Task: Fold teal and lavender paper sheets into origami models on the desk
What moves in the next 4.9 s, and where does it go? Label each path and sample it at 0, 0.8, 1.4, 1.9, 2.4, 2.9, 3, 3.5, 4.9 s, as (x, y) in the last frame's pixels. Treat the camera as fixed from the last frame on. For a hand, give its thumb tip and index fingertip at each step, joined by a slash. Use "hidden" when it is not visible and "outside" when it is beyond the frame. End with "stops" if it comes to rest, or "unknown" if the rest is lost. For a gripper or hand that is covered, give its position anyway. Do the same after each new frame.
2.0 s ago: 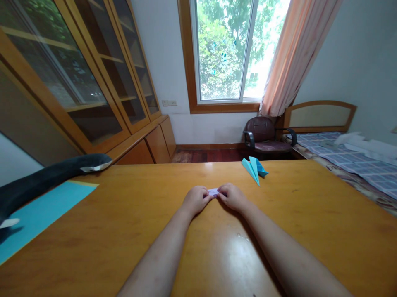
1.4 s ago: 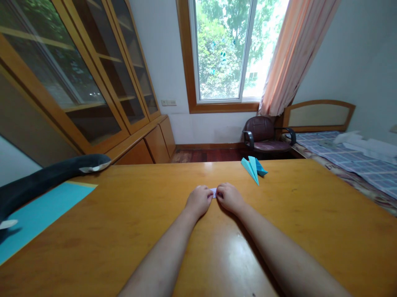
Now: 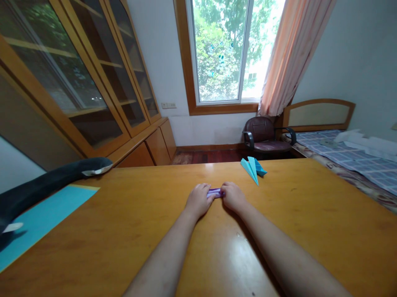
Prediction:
folded lavender origami paper: (215, 192) (217, 191) (209, 181) (213, 189) (214, 190) (215, 190) (215, 190) (215, 190) (209, 184)
left hand: (214, 195)/(212, 188) (212, 196)/(214, 190) (208, 186)/(206, 183) (212, 187)/(211, 186) stops
right hand: (222, 194)/(221, 197) (227, 185)/(224, 185) (214, 187)/(217, 187) (214, 187)/(216, 188) (216, 188)/(214, 181) (217, 188)/(218, 176) (217, 188)/(217, 176) (217, 187)/(216, 181) (215, 191)/(209, 189)

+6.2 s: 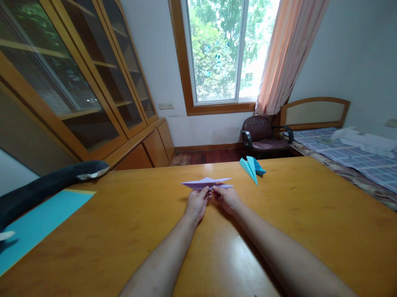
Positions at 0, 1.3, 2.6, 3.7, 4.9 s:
folded lavender origami paper: (208, 183) (210, 180) (219, 181) (215, 196) (215, 195)
left hand: (210, 186)/(209, 186) (195, 183)/(192, 183) (210, 194)/(210, 192) (218, 193)/(215, 191) (214, 191)/(216, 195)
right hand: (213, 188)/(214, 188) (224, 180)/(226, 183) (219, 185)/(219, 181) (213, 194)/(211, 190) (213, 195)/(212, 191)

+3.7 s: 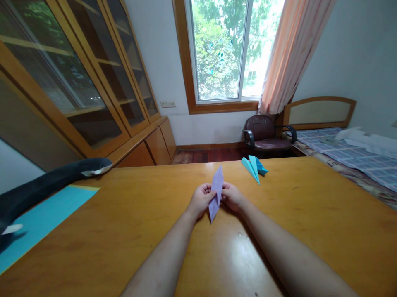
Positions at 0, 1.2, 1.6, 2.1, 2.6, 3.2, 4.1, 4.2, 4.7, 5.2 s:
folded lavender origami paper: (216, 194) (217, 193) (217, 194) (216, 194) (216, 193) (214, 195) (214, 195) (212, 195) (212, 199) (205, 192)
left hand: (220, 191)/(217, 189) (216, 190)/(218, 193) (217, 191)/(217, 192) (219, 190)/(217, 193) (217, 188)/(217, 191) (213, 186)/(207, 188) (215, 192)/(215, 183) (213, 191)/(214, 182) (208, 186)/(212, 184) (202, 186)/(199, 176)
right hand: (215, 193)/(213, 189) (215, 193)/(214, 189) (215, 194)/(213, 189) (214, 192)/(213, 188) (215, 190)/(214, 186) (212, 190)/(214, 191) (213, 190)/(219, 189) (213, 191)/(217, 189) (209, 199)/(206, 197) (207, 203)/(204, 203)

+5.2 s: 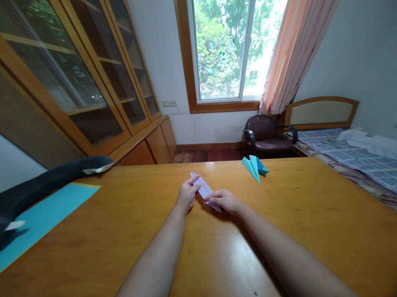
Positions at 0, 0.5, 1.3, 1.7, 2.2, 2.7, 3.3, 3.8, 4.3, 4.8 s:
folded lavender origami paper: (205, 191) (193, 183) (212, 198) (216, 193) (214, 192) (214, 192) (214, 192) (214, 194) (215, 190) (212, 180)
left hand: (203, 185)/(200, 175) (189, 180)/(186, 173) (213, 189)/(210, 189) (214, 195)/(214, 189) (215, 193)/(214, 187) (213, 187)/(215, 191) (214, 186)/(214, 186) (215, 186)/(212, 187) (214, 187)/(212, 182) (211, 188)/(212, 181)
right hand: (208, 202)/(204, 202) (216, 192)/(218, 195) (215, 196)/(216, 194) (218, 191)/(220, 188) (216, 191)/(218, 189) (216, 186)/(219, 190) (215, 186)/(220, 190) (216, 184)/(222, 187) (215, 187)/(216, 184) (216, 187)/(212, 181)

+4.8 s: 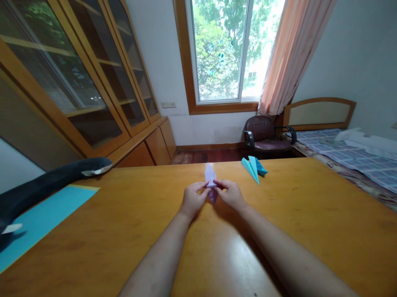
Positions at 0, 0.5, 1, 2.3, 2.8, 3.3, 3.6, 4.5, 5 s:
left hand: (210, 189)/(211, 182) (210, 190)/(214, 186) (212, 189)/(214, 185) (214, 191)/(216, 180) (205, 184)/(204, 176) (217, 189)/(214, 186) (216, 189)/(214, 186) (212, 187)/(212, 188) (213, 188)/(212, 190)
right hand: (215, 188)/(211, 182) (217, 188)/(211, 185) (216, 188)/(212, 185) (212, 191)/(217, 189) (213, 192)/(217, 188) (218, 185)/(219, 183) (218, 186)/(218, 182) (218, 188)/(215, 186) (216, 190)/(211, 190)

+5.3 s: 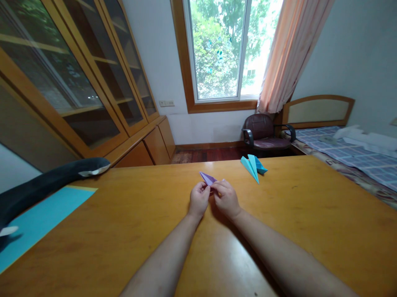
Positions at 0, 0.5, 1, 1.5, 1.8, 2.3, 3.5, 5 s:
folded lavender origami paper: (208, 181) (203, 182) (209, 184) (207, 185) (208, 188) stops
left hand: (212, 185)/(211, 186) (202, 180)/(199, 180) (212, 188)/(210, 184) (212, 190)/(207, 182) (208, 192)/(206, 181) (206, 195)/(205, 194) (204, 191)/(207, 189) (207, 188)/(208, 188)
right hand: (215, 190)/(207, 189) (215, 188)/(212, 186) (212, 189)/(211, 182) (214, 191)/(208, 189) (217, 192)/(209, 191) (218, 193)/(211, 193) (214, 192)/(211, 192) (214, 188)/(213, 189)

